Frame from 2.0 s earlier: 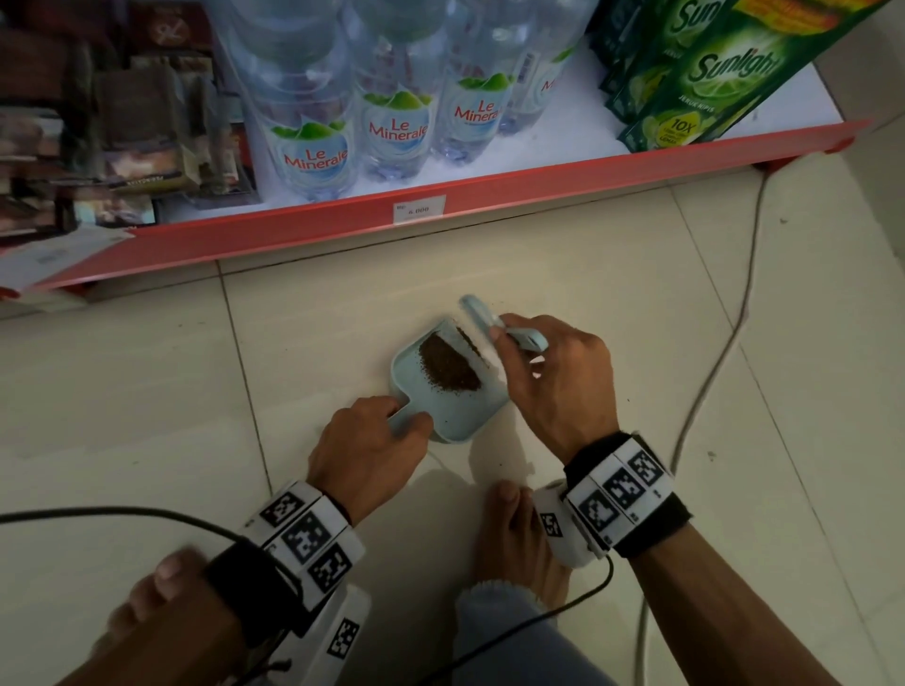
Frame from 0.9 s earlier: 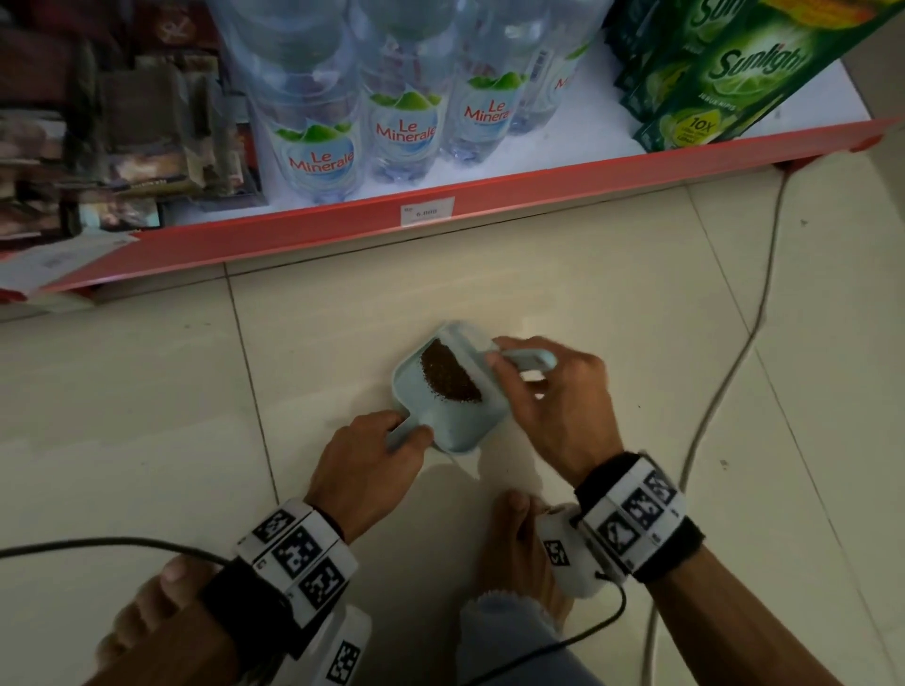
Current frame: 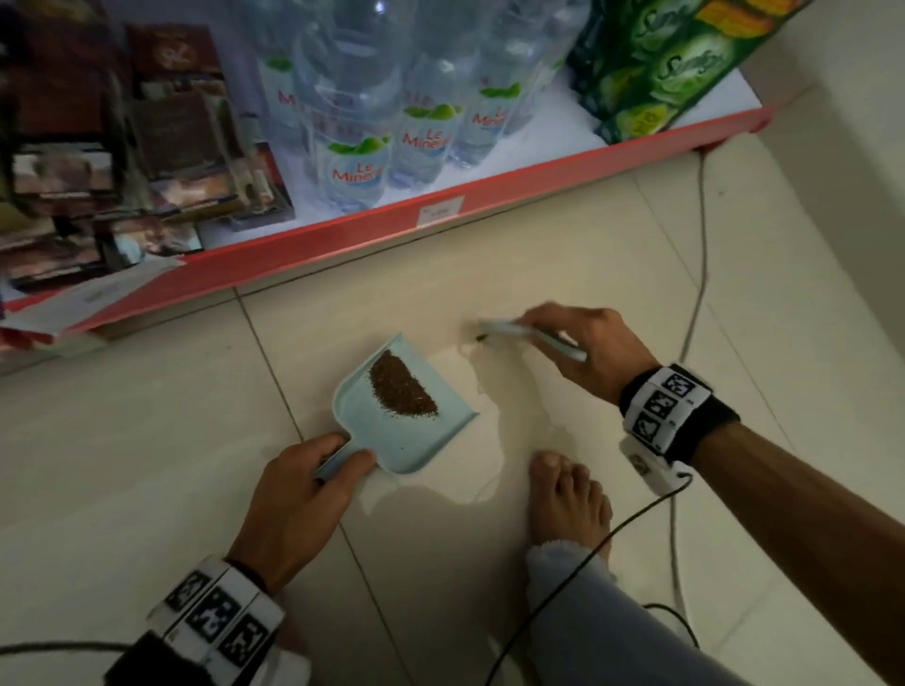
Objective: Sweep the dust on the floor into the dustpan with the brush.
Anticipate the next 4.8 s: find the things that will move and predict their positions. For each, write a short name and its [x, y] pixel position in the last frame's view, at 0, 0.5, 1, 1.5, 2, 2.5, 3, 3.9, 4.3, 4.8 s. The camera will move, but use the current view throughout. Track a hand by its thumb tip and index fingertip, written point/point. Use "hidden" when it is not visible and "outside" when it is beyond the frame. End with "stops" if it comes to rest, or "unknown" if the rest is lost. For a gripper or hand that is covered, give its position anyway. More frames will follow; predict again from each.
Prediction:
light blue dustpan: [402, 407] [379, 414] [420, 399] [422, 393] [442, 401] [455, 403] [474, 394] [469, 401] [466, 402] [460, 406]
light blue hand brush: [515, 332] [490, 340] [539, 234] [556, 308] [534, 344] [533, 343] [523, 364] [518, 375] [522, 348] [511, 375]
left hand: [367, 449]/[368, 470] [345, 462]/[348, 487] [392, 446]/[391, 465] [392, 437]/[386, 464] [417, 434]/[403, 461] [435, 432]/[419, 455] [453, 417]/[431, 452] [446, 426]/[426, 464] stops
right hand: [533, 337]/[522, 322] [491, 332]/[500, 330] [543, 239]/[537, 232] [560, 312]/[548, 298] [544, 346]/[535, 336] [543, 347]/[530, 339] [525, 367]/[523, 369] [532, 359]/[524, 357] [534, 350]/[525, 345] [515, 367]/[510, 369]

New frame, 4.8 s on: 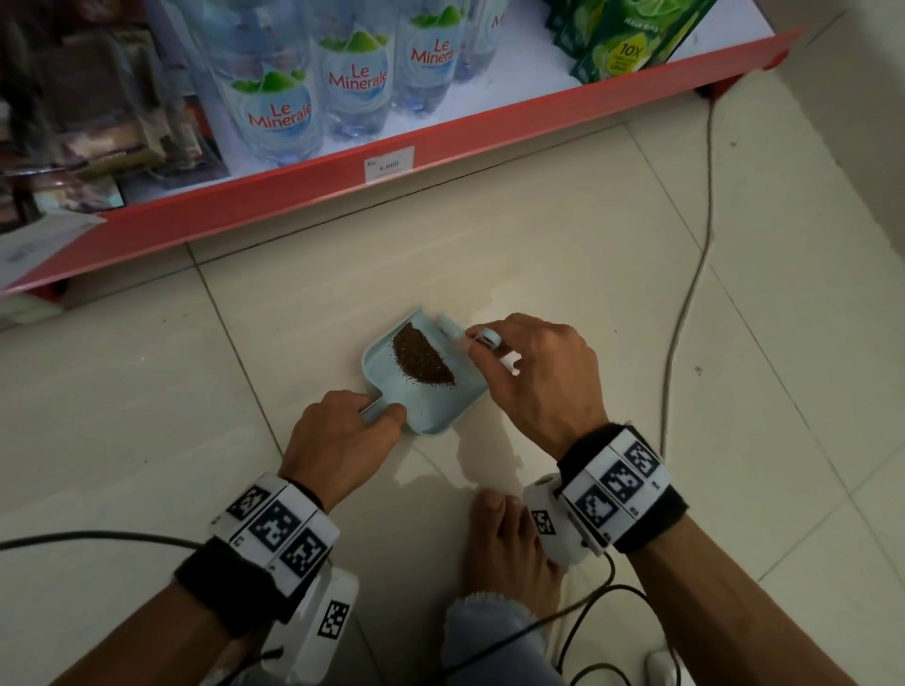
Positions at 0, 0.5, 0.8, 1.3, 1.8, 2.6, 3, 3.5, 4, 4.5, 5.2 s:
light blue dustpan: [423, 375] [419, 378] [418, 379] [409, 383] [402, 386] [352, 413] [377, 406] [380, 407] [370, 413] [368, 415] [356, 412]
light blue hand brush: [468, 339] [482, 323] [474, 342] [474, 311] [443, 357] [446, 356] [468, 331] [429, 370] [426, 359] [415, 377] [423, 347]
left hand: [401, 401]/[387, 431] [395, 405]/[380, 437] [394, 405]/[375, 440] [384, 410]/[369, 444] [374, 414]/[364, 449] [323, 448]/[310, 481] [348, 440]/[336, 465] [352, 438]/[340, 468] [343, 443]/[322, 485] [341, 445]/[325, 478] [327, 447]/[308, 482]
right hand: [469, 330]/[470, 334] [494, 312]/[491, 312] [485, 322]/[482, 322] [483, 309]/[478, 307] [443, 350]/[441, 351] [480, 378]/[462, 367] [482, 341]/[474, 333] [437, 356]/[437, 366] [439, 345]/[433, 347] [424, 359]/[423, 368] [442, 324]/[435, 330]

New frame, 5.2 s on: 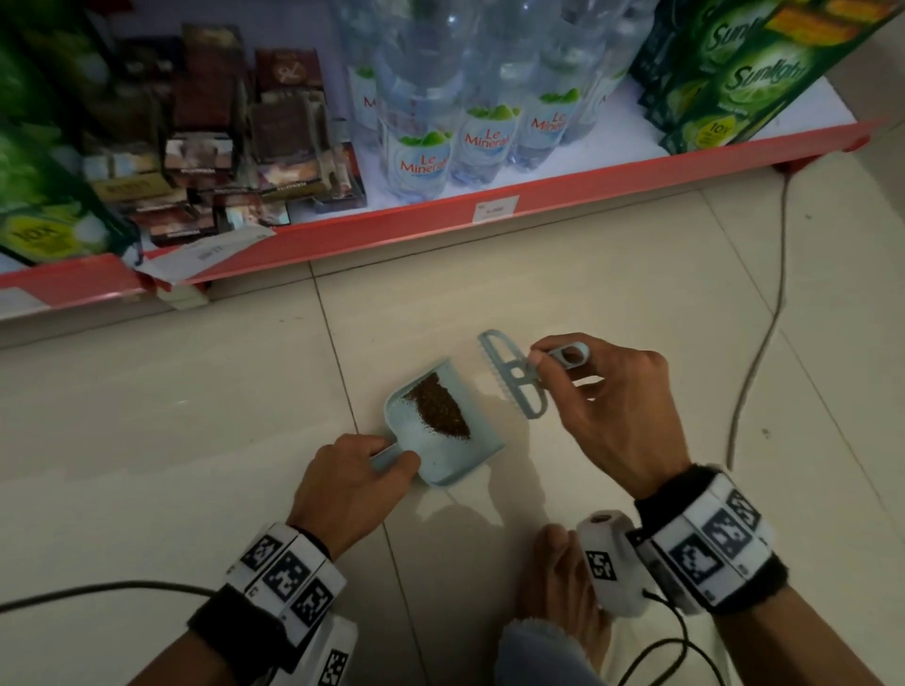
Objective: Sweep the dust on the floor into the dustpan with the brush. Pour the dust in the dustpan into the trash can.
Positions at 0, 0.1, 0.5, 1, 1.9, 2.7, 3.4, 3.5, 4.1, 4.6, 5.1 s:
light blue dustpan: [441, 424] [438, 423] [436, 425] [342, 397] outside hidden hidden hidden hidden hidden hidden
light blue hand brush: [520, 371] [533, 358] [478, 405] [362, 329] outside hidden hidden hidden hidden hidden hidden
left hand: [416, 451]/[389, 482] [411, 449]/[386, 483] [409, 452]/[389, 488] [304, 455]/[308, 477] outside unknown
right hand: [541, 352]/[533, 357] [555, 340]/[548, 346] [492, 391]/[483, 397] [375, 294]/[372, 314] outside unknown

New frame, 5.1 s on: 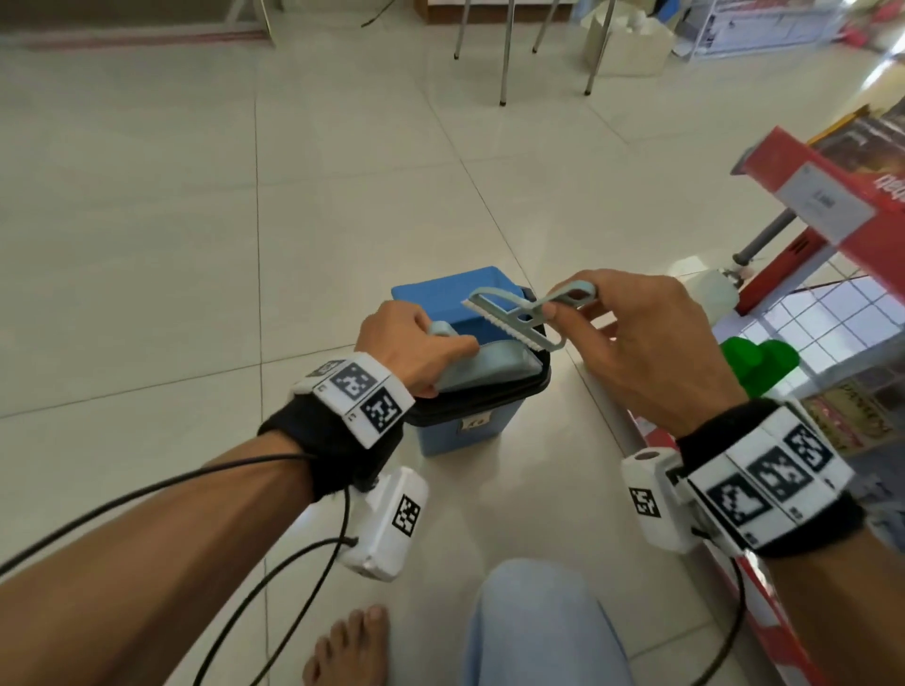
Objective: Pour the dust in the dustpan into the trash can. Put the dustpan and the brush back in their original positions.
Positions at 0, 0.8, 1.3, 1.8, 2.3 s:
light blue dustpan: [486, 364] [435, 391] [325, 467] [324, 449] [334, 438]
light blue hand brush: [520, 315] [467, 314] [348, 447] [341, 451] [350, 440]
blue trash can swing lid: [455, 298] [447, 324] stops
left hand: [481, 342]/[443, 349] [357, 370]/[366, 371] [288, 390]/[295, 383] [310, 428]/[313, 434] [311, 430]/[310, 428]
right hand: [549, 300]/[547, 306] [494, 253]/[485, 254] [317, 396]/[319, 395] [336, 411]/[337, 412] [346, 401]/[352, 402]

